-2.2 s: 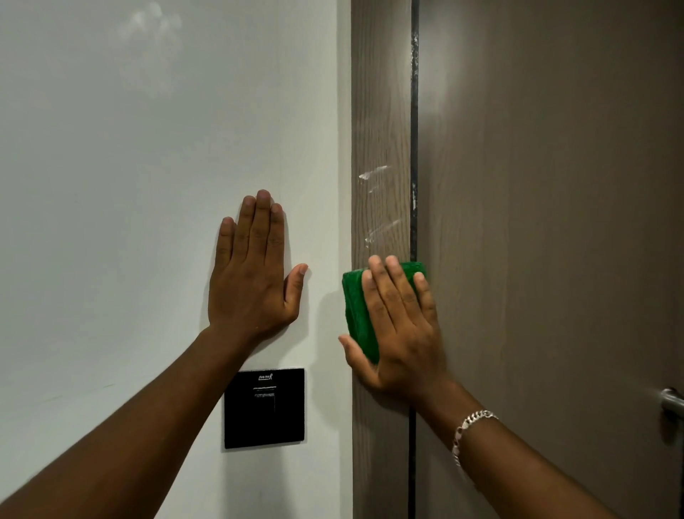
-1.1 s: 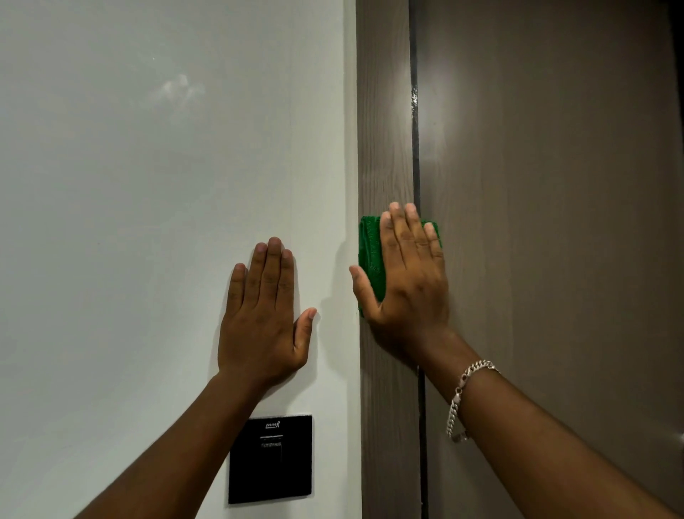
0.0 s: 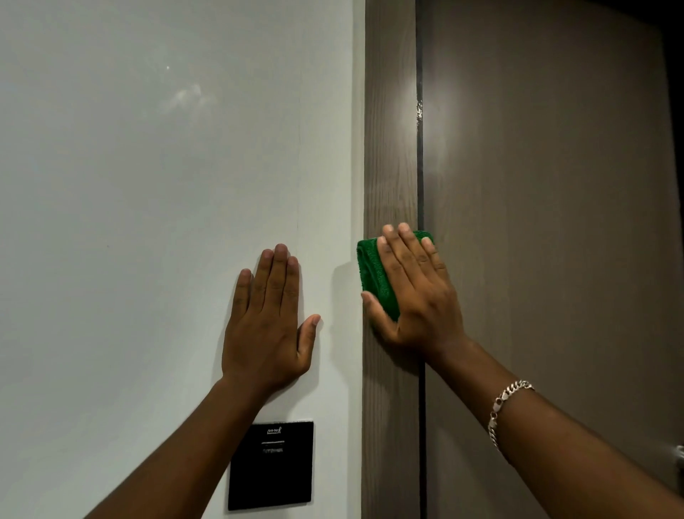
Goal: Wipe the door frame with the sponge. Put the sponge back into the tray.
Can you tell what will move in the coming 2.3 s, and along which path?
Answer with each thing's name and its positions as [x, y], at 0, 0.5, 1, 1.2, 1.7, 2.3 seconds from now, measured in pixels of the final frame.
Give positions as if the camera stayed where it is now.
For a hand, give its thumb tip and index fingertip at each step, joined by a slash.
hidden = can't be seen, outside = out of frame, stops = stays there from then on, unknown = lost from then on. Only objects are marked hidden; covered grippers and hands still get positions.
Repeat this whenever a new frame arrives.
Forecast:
green sponge cloth: [400, 279] [399, 225] [399, 332] [399, 348] [395, 417] outside
left hand: [312, 315]/[287, 261] [313, 315]/[288, 259] [321, 321]/[304, 276] [367, 341]/[359, 322] [358, 420]/[351, 414] outside
right hand: [366, 281]/[389, 230] [360, 228]/[393, 180] [340, 370]/[389, 283] [354, 400]/[391, 299] [400, 434]/[435, 367] outside

